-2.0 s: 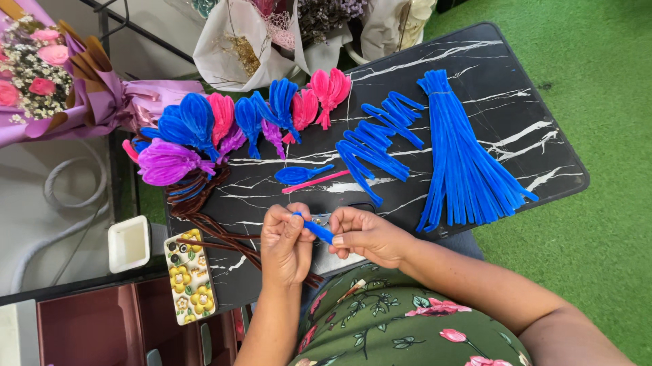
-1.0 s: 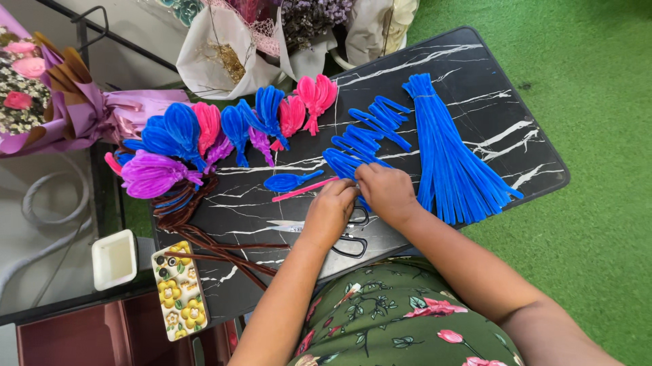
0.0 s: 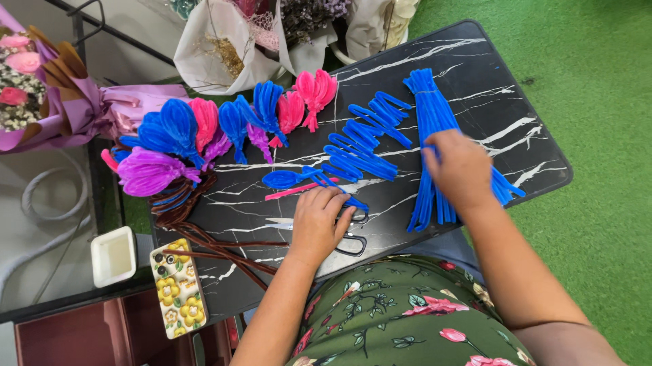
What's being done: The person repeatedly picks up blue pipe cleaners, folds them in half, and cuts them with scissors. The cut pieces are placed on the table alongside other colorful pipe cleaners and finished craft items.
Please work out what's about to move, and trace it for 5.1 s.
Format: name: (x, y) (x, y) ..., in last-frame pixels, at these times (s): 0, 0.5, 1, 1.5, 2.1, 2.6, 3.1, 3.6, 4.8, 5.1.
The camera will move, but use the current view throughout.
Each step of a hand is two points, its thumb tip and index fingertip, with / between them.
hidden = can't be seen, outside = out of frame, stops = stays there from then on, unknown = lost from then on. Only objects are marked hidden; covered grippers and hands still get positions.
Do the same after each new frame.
blue pipe cleaner: hidden hidden hidden (479, 222) (416, 187) (377, 172) (328, 159) (316, 162) (285, 201) (265, 206)
left hand: (354, 207)/(349, 197) (356, 210)/(352, 197) (421, 222)/(424, 209) (449, 218)/(454, 196) (402, 187)/(415, 169) (327, 171)/(342, 173) (295, 168)/(304, 164) (292, 175)/(302, 170) (270, 195)/(279, 175) (247, 195)/(262, 191)
right hand: (426, 151)/(428, 143) (447, 155)/(455, 145) (447, 162)/(452, 150) (452, 183)/(452, 168) (439, 211)/(437, 197) (438, 184)/(427, 178) (368, 204)/(366, 202) (351, 218)/(353, 214) (335, 221)/(339, 214) (337, 238)/(341, 224)

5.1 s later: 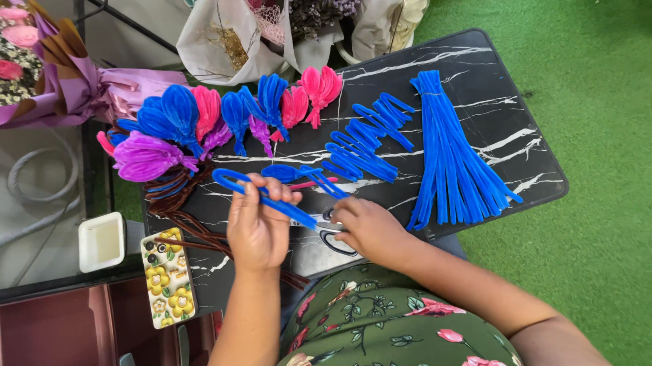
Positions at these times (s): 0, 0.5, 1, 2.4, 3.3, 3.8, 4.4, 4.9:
scissors with dark handles: (324, 226) (307, 232) (290, 238) (303, 227) (296, 220) stops
blue pipe cleaner: (265, 197) (226, 210) (250, 210) (282, 209) (300, 238) (313, 249) (304, 228) (303, 236)
short blue pipe cleaner piece: hidden hidden hidden hidden (291, 245) (296, 257) (289, 251) (283, 248)
left hand: (247, 185)/(263, 182) (211, 197)/(226, 196) (243, 200)/(257, 199) (290, 217)/(304, 227) (297, 253)/(311, 255) (306, 268)/(295, 281) (293, 237)/(296, 233) (283, 230)/(286, 232)
right hand: (334, 234)/(338, 221) (349, 250)/(341, 235) (331, 280)/(321, 243) (320, 254)/(318, 230) (304, 241)/(296, 231) (323, 231)/(324, 230) (322, 236)/(321, 232) (321, 247)/(321, 237)

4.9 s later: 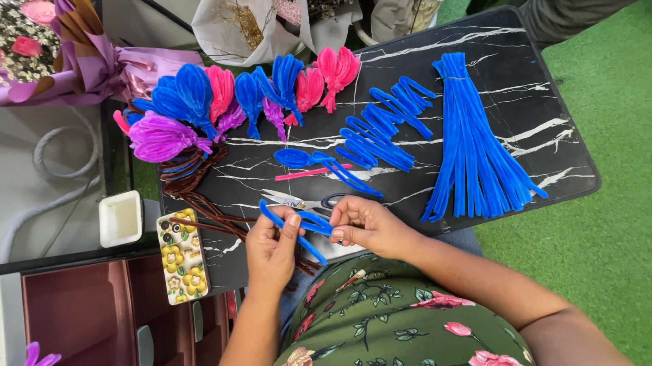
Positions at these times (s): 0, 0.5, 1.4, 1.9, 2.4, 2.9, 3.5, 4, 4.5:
blue pipe cleaner: (314, 222) (321, 228) (322, 239) (325, 199) (346, 156) (350, 158) stops
short blue pipe cleaner piece: (293, 233) (307, 240) (284, 232) (292, 219) (294, 232) (324, 222) (315, 205) (315, 209) (315, 223)
left hand: (294, 215)/(297, 217) (305, 229)/(316, 213) (306, 234)/(309, 227) (300, 220)/(298, 202) (290, 223)/(298, 211) (322, 231)/(331, 225) (301, 209)/(303, 208) (303, 212)/(304, 212) (295, 216)/(295, 216)
right hand: (331, 234)/(331, 223) (339, 240)/(338, 232) (343, 246)/(339, 240) (344, 220)/(342, 207) (356, 165)/(360, 156) (337, 215)/(332, 207) (337, 216)/(335, 212) (332, 225)/(331, 219) (332, 235)/(332, 225)

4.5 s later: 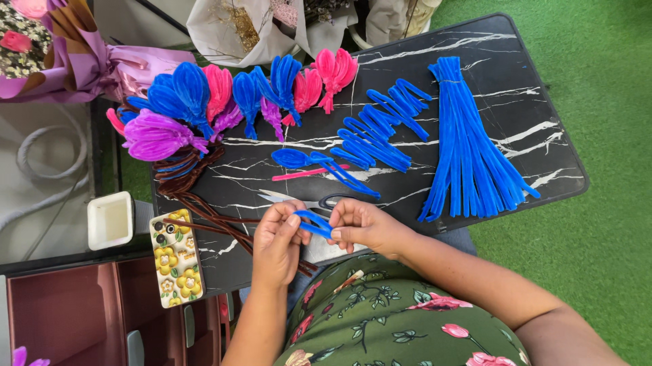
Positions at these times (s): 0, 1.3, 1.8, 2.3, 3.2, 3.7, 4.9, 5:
long folded blue pipe cleaner: (344, 176) (344, 176) (344, 176) (328, 169) (311, 175) (306, 168) (329, 166) (329, 166)
short blue pipe cleaner piece: (314, 223) (391, 164) (393, 171) (342, 178) (329, 182) (312, 180) (318, 177) (318, 177)
blue pipe cleaner petal: (292, 159) (292, 159) (285, 153) (274, 149) (251, 162) (247, 165) (233, 170) (233, 170)
pink pipe cleaner piece: (310, 173) hidden hidden (308, 174) (272, 181) (262, 185) (248, 183) (248, 183)
left hand: (294, 215)/(294, 215) (344, 177)/(345, 152) (338, 182)/(338, 164) (306, 179)/(308, 166) (259, 179)/(261, 175) (248, 187)/(249, 182) (398, 211)/(403, 207) (428, 215)/(441, 206)
right hand: (331, 235)/(331, 225) (399, 177)/(401, 170) (402, 184)/(404, 176) (358, 186)/(358, 180) (348, 190)/(351, 185) (327, 186)/(329, 177) (483, 146)/(491, 140) (481, 146)/(490, 140)

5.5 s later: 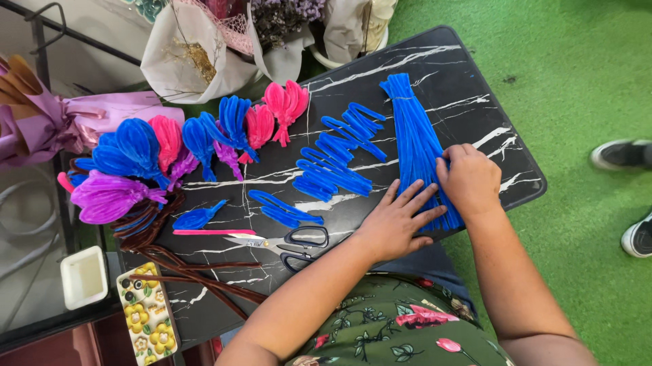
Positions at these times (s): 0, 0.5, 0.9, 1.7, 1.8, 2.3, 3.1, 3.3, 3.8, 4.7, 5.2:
scissors with dark handles: (273, 244) (273, 244) (273, 244) (273, 244) (273, 244) (273, 244) (273, 244) (273, 244) (273, 244) (291, 259) (285, 274)
blue pipe cleaner: hidden (445, 180) (421, 180) (325, 233) (320, 229) (293, 206) (278, 225) (279, 230) (275, 245) (194, 252) (228, 246)
left hand: (432, 242)/(446, 208) (431, 242)/(445, 208) (432, 247)/(441, 208) (260, 237)/(275, 233) (251, 232)/(272, 232) (258, 225)/(270, 220) (241, 222)/(251, 225) (238, 222)/(246, 223) (216, 218)/(221, 221) (166, 240)/(172, 225) (227, 236)/(242, 233)
right hand: (440, 159)/(449, 161) (450, 177)/(458, 180) (458, 218)/(457, 217) (394, 238)/(379, 233) (390, 236)/(375, 229) (315, 257)/(318, 251) (324, 256)/(324, 245) (321, 263)/(320, 251) (308, 265)/(307, 252) (322, 280)/(310, 260) (318, 318)/(307, 275)

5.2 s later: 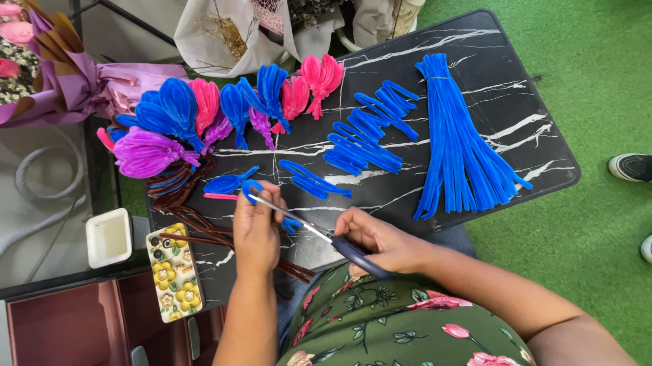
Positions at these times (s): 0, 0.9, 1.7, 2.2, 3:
scissors with dark handles: (318, 233) (324, 221) (326, 228) stops
blue pipe cleaner: (264, 201) (303, 206) (309, 232) (323, 233) (316, 204)
left hand: (264, 192)/(277, 190) (311, 209)/(326, 212) (303, 241)/(308, 233) (322, 247)/(318, 238) (309, 207)/(310, 209)
right hand: (349, 276)/(338, 237) (344, 247)/(338, 228) (320, 248)/(310, 219) (336, 217)/(348, 213) (335, 218)/(335, 211)

